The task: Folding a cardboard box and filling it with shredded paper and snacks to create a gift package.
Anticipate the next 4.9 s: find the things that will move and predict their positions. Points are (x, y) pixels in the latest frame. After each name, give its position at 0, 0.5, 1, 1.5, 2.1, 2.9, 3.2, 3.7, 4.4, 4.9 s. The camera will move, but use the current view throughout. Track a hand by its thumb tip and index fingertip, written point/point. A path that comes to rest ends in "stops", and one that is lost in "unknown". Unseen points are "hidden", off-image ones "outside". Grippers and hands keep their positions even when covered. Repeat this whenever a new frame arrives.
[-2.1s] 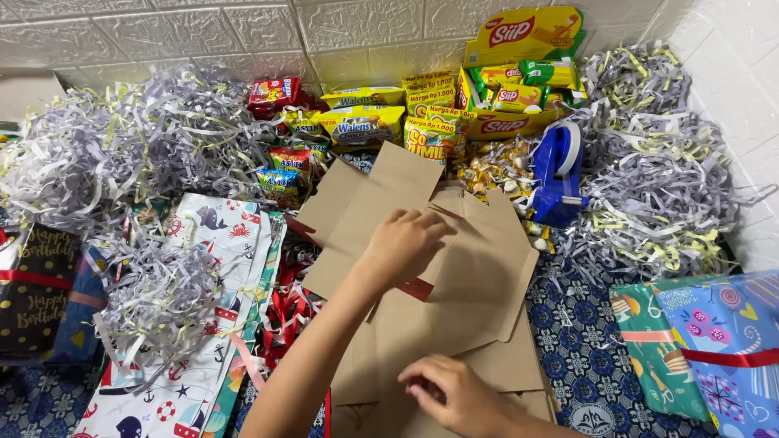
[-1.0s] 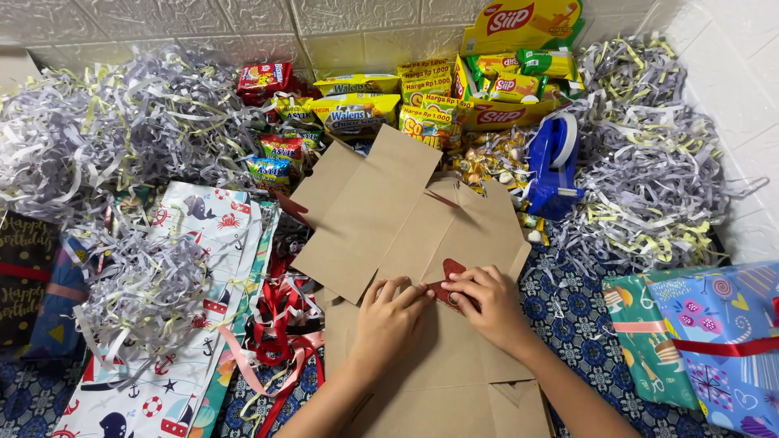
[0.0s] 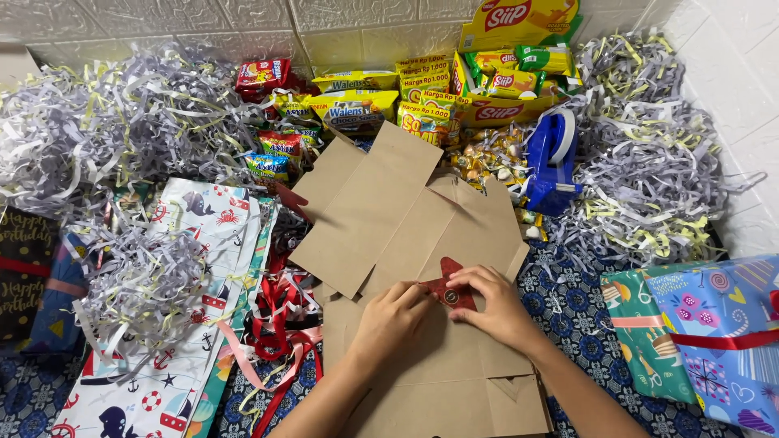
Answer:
left hand: (429, 305)/(432, 299) (421, 304)/(409, 298) (409, 302)/(414, 295) (410, 303)/(414, 295) (410, 301)/(413, 297) (410, 302)/(410, 296) (415, 302)/(421, 291) (416, 332)/(440, 301) (413, 303)/(425, 293) (355, 276)/(346, 256)
right hand: (448, 316)/(448, 286) (484, 262)/(508, 221) (457, 241)/(457, 226) (462, 242)/(455, 223) (463, 244)/(453, 232) (474, 250)/(471, 240) (478, 251)/(457, 233) (472, 231)/(459, 195) (482, 218)/(468, 208) (451, 228)/(459, 208)

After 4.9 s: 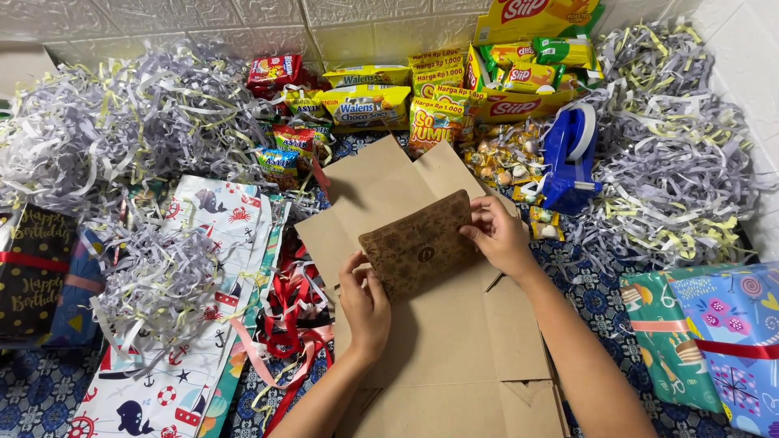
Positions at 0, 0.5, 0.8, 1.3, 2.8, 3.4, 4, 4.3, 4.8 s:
left hand: (367, 274)/(358, 254) (383, 266)/(367, 260) (386, 270)/(368, 256) (408, 278)/(404, 276) (407, 302)/(409, 274) stops
right hand: (466, 227)/(473, 206) (457, 226)/(468, 201) (448, 229)/(446, 221) (450, 248)/(449, 226) (456, 259)/(451, 229) (404, 299)/(427, 287) (419, 291)/(439, 276) (421, 294)/(442, 272) (433, 286)/(443, 273)

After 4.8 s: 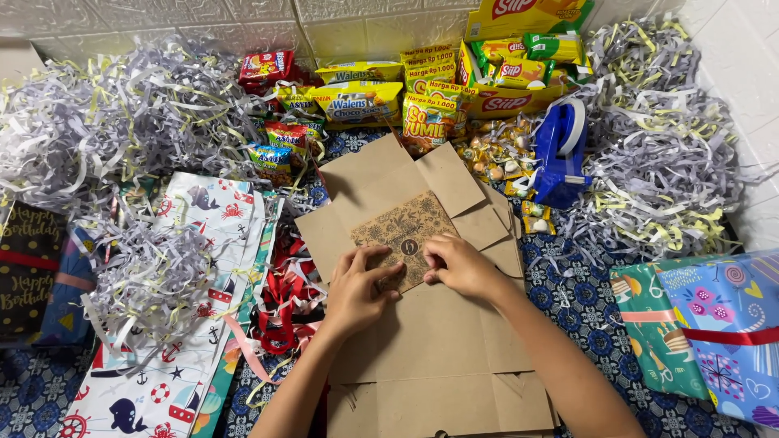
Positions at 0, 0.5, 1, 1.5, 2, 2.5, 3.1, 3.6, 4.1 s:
right hand: (426, 281)/(435, 267) (438, 276)/(442, 251) (448, 268)/(467, 250) (460, 261)/(475, 250) (439, 260)/(469, 249) (430, 265)/(464, 247) (419, 271)/(426, 256) (407, 283)/(422, 252) (403, 286)/(420, 250)

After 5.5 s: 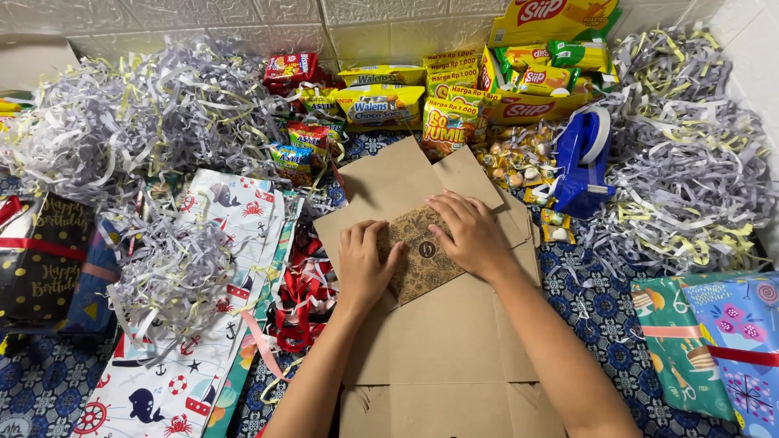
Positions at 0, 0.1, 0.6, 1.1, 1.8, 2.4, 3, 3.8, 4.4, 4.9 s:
left hand: (401, 245)/(383, 224) (402, 244)/(385, 224) (389, 237)/(384, 224) (381, 233)/(383, 226) (388, 239)/(385, 228) (386, 237)/(383, 225) (378, 233)/(383, 224) stops
right hand: (429, 229)/(426, 203) (431, 225)/(429, 202) (436, 211)/(440, 211) (452, 202)/(451, 201) (433, 214)/(437, 211) (411, 223)/(413, 221) (403, 223)/(407, 225) (386, 227)/(391, 229) (378, 227)/(385, 231) (390, 224)/(398, 227)

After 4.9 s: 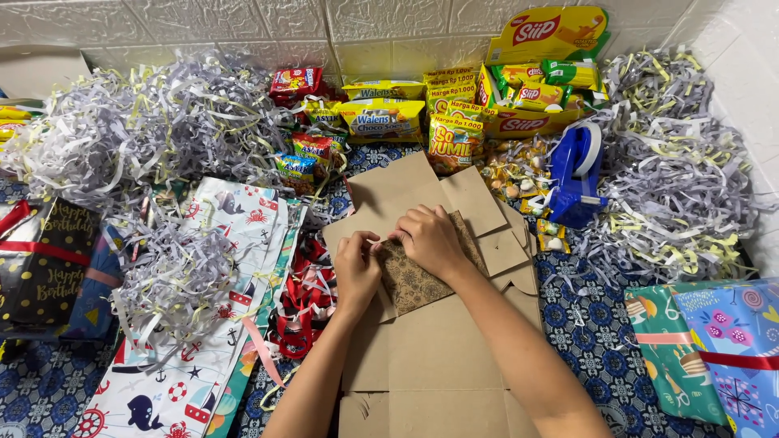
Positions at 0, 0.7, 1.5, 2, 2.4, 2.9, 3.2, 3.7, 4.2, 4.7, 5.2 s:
brown cardboard box with red and floral print: (420, 238) (420, 239) (419, 239) (417, 241) (419, 256) (430, 247) (428, 261) (419, 242) stops
left hand: (376, 245)/(376, 241) (378, 244)/(376, 241) (377, 242)/(377, 241) (363, 232)/(359, 223) (361, 187)/(347, 156) (336, 237)/(343, 223) (318, 343)/(349, 311) (456, 340)/(449, 353) (358, 373)/(400, 302) (380, 352)/(388, 320) (388, 319)/(377, 322)
right hand: (392, 232)/(399, 235) (409, 225)/(420, 225) (417, 207)/(434, 228) (474, 263)/(484, 279) (502, 339)/(487, 333) (582, 270)/(563, 280) (552, 215)/(540, 218) (486, 161)/(468, 143) (475, 335)/(442, 295) (469, 329)/(445, 298) (464, 328)/(447, 304)

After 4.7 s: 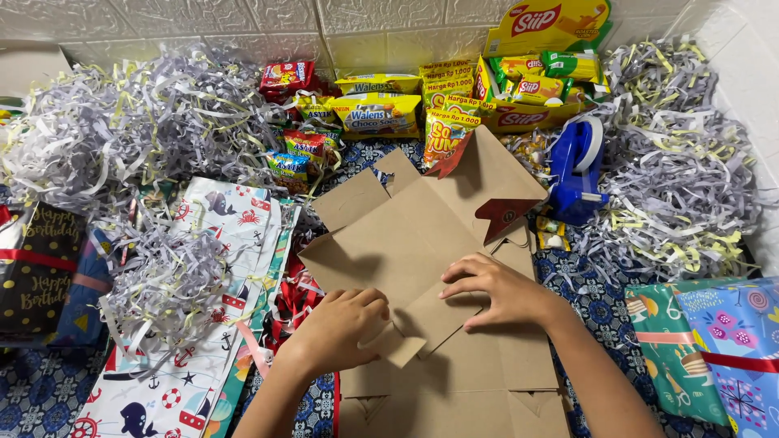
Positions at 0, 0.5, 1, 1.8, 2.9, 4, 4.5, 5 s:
brown cardboard box with red and floral print: (411, 246) (411, 246) (412, 242) (416, 231) (416, 227) (416, 224) stops
left hand: (376, 357)/(384, 323) (384, 323)/(373, 326) (364, 354)/(372, 349) (392, 311)/(388, 306) (381, 300)/(384, 291) (396, 294)/(390, 290) (395, 290)/(389, 292) (392, 288)/(386, 292)
right hand: (466, 332)/(442, 300) (462, 331)/(444, 306) (457, 293)/(450, 299) (420, 261)/(420, 259) (424, 271)/(418, 249) (445, 262)/(433, 256) (515, 276)/(484, 263) (510, 280)/(486, 256)

